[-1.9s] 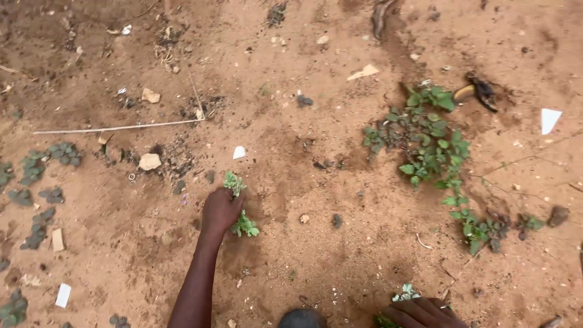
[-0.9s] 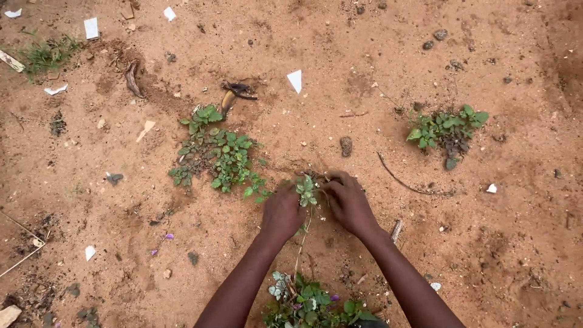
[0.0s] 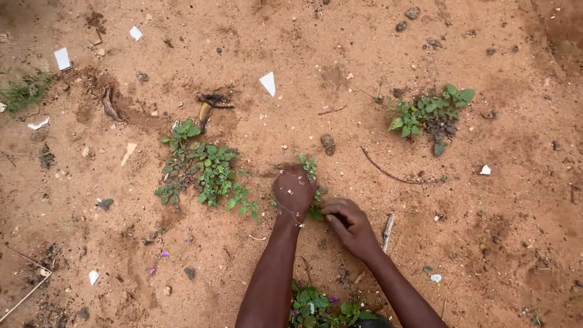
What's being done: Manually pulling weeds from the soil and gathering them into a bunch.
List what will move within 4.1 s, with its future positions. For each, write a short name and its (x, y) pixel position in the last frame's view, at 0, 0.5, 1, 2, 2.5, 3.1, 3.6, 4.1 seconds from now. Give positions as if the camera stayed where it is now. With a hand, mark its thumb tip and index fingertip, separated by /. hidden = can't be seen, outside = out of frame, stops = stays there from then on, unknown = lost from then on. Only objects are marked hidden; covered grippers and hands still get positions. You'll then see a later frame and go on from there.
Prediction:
pale green weed sprig: (308, 171) (259, 233) (306, 235) (333, 239) (332, 239) (336, 237) (313, 219) (283, 249)
small dark green weed: (316, 206) (278, 263) hidden hidden hidden hidden hidden hidden
broad-leaved weed clump: (431, 115) (431, 115) (431, 115) (438, 116) (433, 142) (457, 163) (352, 251) (279, 304)
thin curved twig: (395, 177) (395, 177) (390, 184) (351, 240) (349, 240) (357, 242) (345, 219) (309, 243)
left hand: (311, 182)/(300, 178) (272, 235)/(263, 250) (320, 246)/(307, 244) (337, 251)/(332, 238) (337, 251)/(332, 237) (342, 250)/(334, 231) (326, 230)/(319, 235) (299, 283)/(299, 254)
right hand: (329, 215)/(323, 212) (385, 212)/(378, 206) (393, 195)/(393, 184) (441, 118)/(432, 106) (423, 130)/(450, 134) (438, 129)/(442, 138) (364, 231)/(362, 234) (343, 252)/(328, 237)

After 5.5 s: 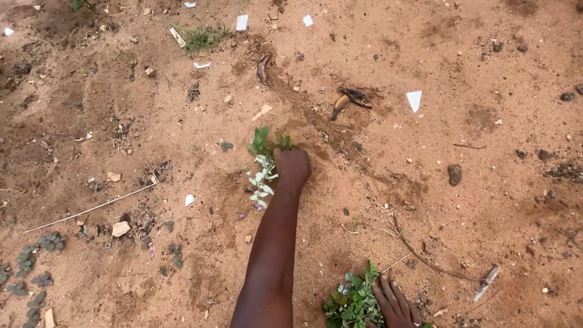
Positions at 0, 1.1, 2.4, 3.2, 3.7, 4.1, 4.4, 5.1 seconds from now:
bunch of leafy weeds with purple flowers: (353, 303) (353, 303) (359, 323) (379, 303) (374, 321) (383, 321) (383, 304) (422, 312)
large spreading weed clump: (264, 166) (359, 297) hidden hidden hidden hidden hidden hidden
thin curved twig: (426, 261) (426, 261) (426, 261) (399, 253) hidden hidden hidden hidden
left hand: (303, 161)/(303, 166) (325, 215)/(327, 216) outside/(388, 293) (389, 302)/(417, 265) (377, 319)/(395, 293) (375, 318)/(386, 300) (376, 297)/(387, 283) outside/(442, 290)
right hand: (363, 313)/(371, 283) (390, 317)/(391, 284) outside/(385, 295) (407, 318)/(417, 280) outside/(401, 300) outside/(406, 293) (403, 324)/(410, 287) (429, 322)/(447, 291)

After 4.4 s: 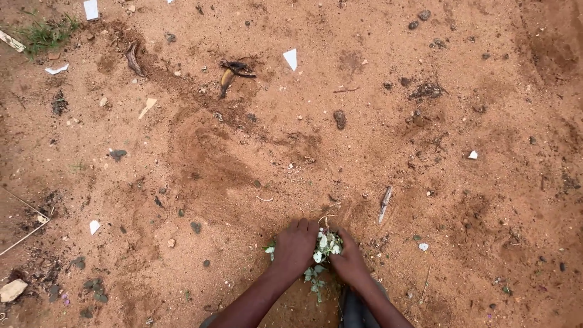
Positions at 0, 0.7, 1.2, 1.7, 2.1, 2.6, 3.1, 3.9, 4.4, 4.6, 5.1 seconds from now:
bunch of leafy weeds with purple flowers: (322, 251) (348, 243) (424, 242) (452, 251) (439, 249) (437, 247) (425, 244) (416, 247) (440, 245) (470, 241) (459, 247)
left hand: (306, 247)/(312, 230) (349, 257)/(348, 218) (334, 207)/(340, 188) (324, 220)/(326, 218) (328, 214)/(324, 215) (327, 214)/(325, 211) (331, 200)/(332, 202) (333, 193)/(330, 194) (316, 253)/(315, 258) (306, 276)/(306, 278) (318, 269)/(314, 273)
right hand: (334, 260)/(333, 226) (345, 248)/(360, 217) (442, 223)/(443, 213) (472, 235)/(468, 230) (461, 230)/(466, 230) (457, 230)/(462, 230) (447, 227)/(451, 225) (433, 229)/(437, 228) (458, 227)/(461, 227) (499, 224)/(493, 225) (476, 231)/(480, 231)

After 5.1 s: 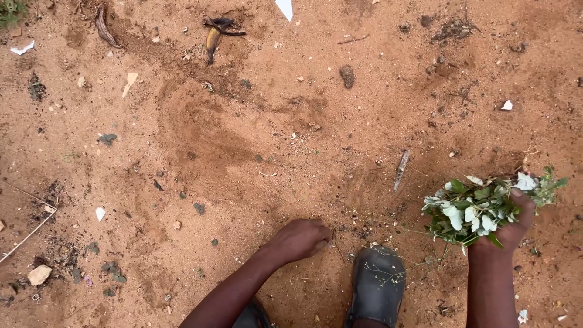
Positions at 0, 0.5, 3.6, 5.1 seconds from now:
bunch of leafy weeds with purple flowers: (481, 208) (371, 229) hidden hidden
left hand: (328, 238)/(324, 243) (376, 208)/(376, 204) (134, 190)/(106, 163) (72, 141)/(82, 142)
right hand: (505, 192)/(507, 191) (376, 208)/(387, 199) (325, 111)/(315, 100) outside

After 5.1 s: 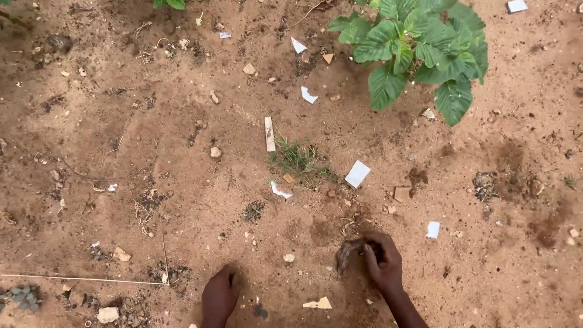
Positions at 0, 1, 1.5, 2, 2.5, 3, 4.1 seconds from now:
left hand: (237, 275)/(239, 272) (338, 189)/(323, 182) (324, 160)/(323, 161) (311, 138)/(301, 141) (299, 155)/(293, 146) (298, 170)/(291, 161) (309, 161)/(299, 175)

